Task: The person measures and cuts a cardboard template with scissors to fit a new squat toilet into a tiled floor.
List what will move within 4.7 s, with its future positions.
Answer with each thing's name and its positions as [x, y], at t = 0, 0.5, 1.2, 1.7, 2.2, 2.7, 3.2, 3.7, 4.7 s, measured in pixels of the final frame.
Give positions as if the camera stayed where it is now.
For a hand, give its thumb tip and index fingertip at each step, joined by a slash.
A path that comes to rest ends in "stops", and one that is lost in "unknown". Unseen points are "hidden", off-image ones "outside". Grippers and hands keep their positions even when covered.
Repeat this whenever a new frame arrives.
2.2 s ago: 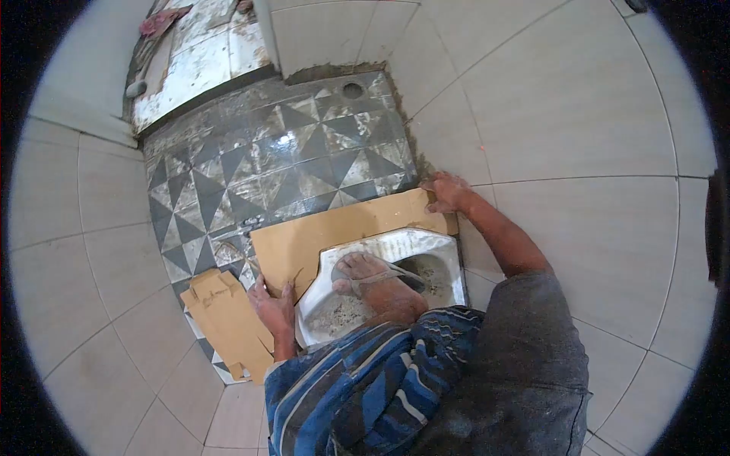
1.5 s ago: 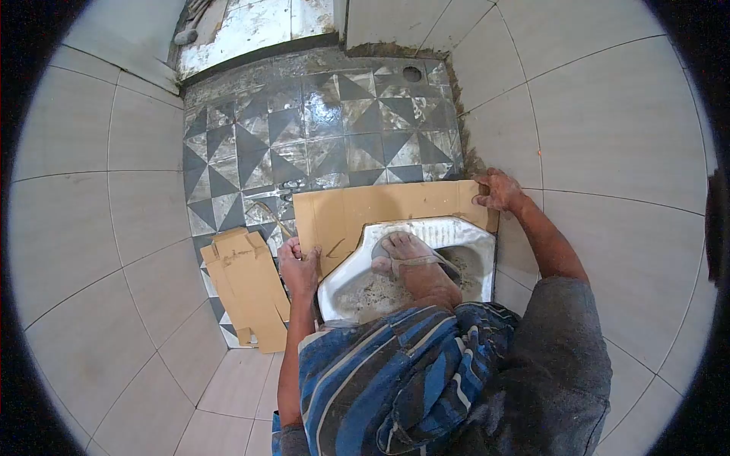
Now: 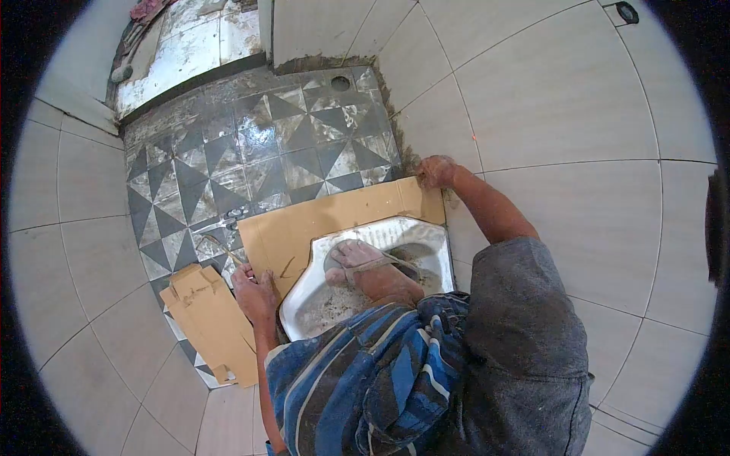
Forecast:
cut cardboard template, brown with black printed back: [317, 217] [313, 221] [306, 223] [306, 223] [306, 224] [303, 225] [299, 225] [299, 225] [205, 169]
left hand: [268, 275]/[250, 269] [268, 276]/[249, 269] [265, 280]/[249, 283] [264, 281]/[252, 289] [266, 281]/[251, 286] [266, 280]/[249, 286] [259, 283]/[250, 286] [260, 288]/[255, 289] [168, 233]/[191, 224]
right hand: [424, 186]/[423, 179] [425, 185]/[423, 177] [422, 192]/[422, 178] [413, 202]/[420, 183] [411, 203]/[416, 179] [342, 213]/[349, 189] [324, 220]/[329, 203] [325, 218]/[330, 202] [241, 163]/[238, 152]

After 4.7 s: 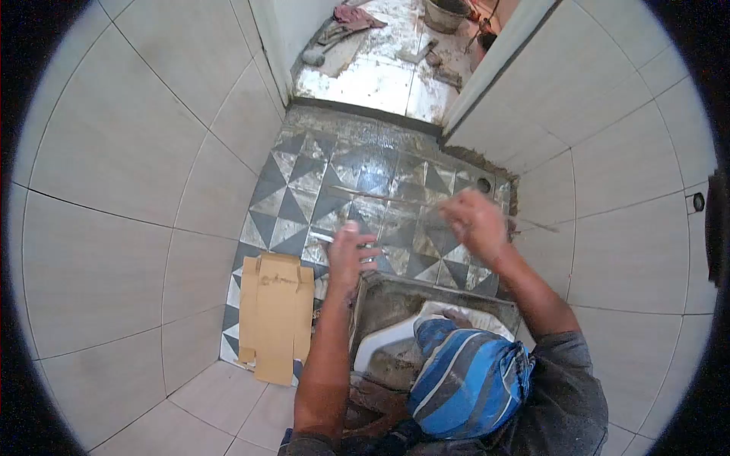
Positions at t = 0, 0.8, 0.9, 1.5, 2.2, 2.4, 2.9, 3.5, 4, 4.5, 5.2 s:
cut cardboard template, brown with black printed back: [416, 203] outside outside outside outside outside outside outside outside stops
left hand: [347, 226]/[363, 232] outside/[324, 32] unknown

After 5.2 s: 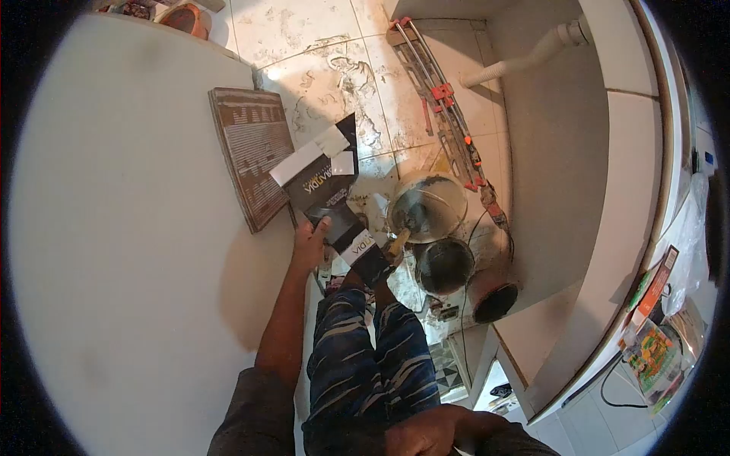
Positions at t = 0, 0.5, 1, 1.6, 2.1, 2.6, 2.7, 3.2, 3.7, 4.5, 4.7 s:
cut cardboard template, brown with black printed back: [332, 205] [291, 149] [300, 174] [303, 179] [319, 179] [293, 130] [306, 92] [275, 100] [282, 131] [310, 278] [335, 255]
pale mortar bucket with trowel: [428, 209] [428, 209] [428, 209] [430, 204] [429, 171] [337, 51] [339, 23] outside stops
left hand: [326, 220]/[329, 220] [279, 147]/[279, 141] [286, 172]/[285, 164] [287, 182]/[287, 177] [291, 204]/[285, 181] [268, 164]/[274, 150] [268, 151]/[276, 137] [255, 120]/[268, 116] [269, 148]/[275, 143] [309, 301]/[300, 282] [325, 270]/[320, 256]
right hand: outside [368, 451]/[357, 448] [383, 432]/[371, 429] [431, 213]/[439, 217] [442, 164]/[445, 174] [362, 55]/[356, 63] [350, 20]/[340, 26] outside [379, 126]/[380, 132] [387, 229]/[388, 233] [415, 262]/[411, 263]

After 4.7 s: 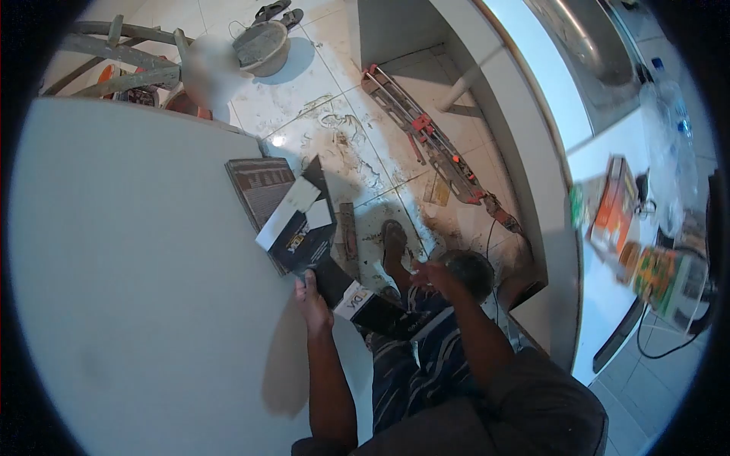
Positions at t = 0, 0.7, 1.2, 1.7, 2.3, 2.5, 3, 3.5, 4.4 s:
cut cardboard template, brown with black printed back: [317, 260] [355, 281] [359, 315] [359, 315] [395, 394] [443, 433] hidden hidden hidden
black bucket: [468, 275] [464, 279] [464, 282] [469, 325] [478, 390] [484, 401] [485, 431] [465, 447] [460, 440]
left hand: [306, 272]/[306, 265] [345, 290]/[347, 286] [349, 322]/[351, 322] [348, 318]/[344, 314] [411, 398]/[396, 371] [502, 418]/[496, 392] [558, 404]/[562, 379] [554, 403]/[559, 384] [498, 417]/[504, 405]
right hand: [412, 269]/[412, 274] [449, 279]/[455, 282] [485, 294]/[481, 299] [493, 343]/[494, 341] [484, 408]/[482, 399] [499, 415]/[490, 408] [493, 444]/[490, 441] outside [468, 454]/[462, 453]

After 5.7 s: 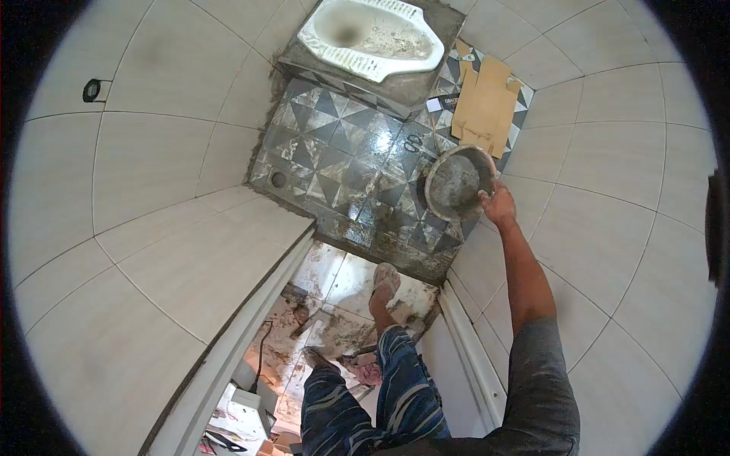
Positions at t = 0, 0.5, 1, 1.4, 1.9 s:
cut cardboard template, brown with black printed back: hidden hidden [289, 452] outside outside
left hand: [331, 406]/[317, 407] [299, 403]/[284, 400] [222, 429]/[208, 420] outside outside
right hand: [480, 195]/[491, 184] [419, 318]/[423, 308] [377, 416]/[390, 402] [319, 453]/[328, 440] [300, 425]/[299, 418]

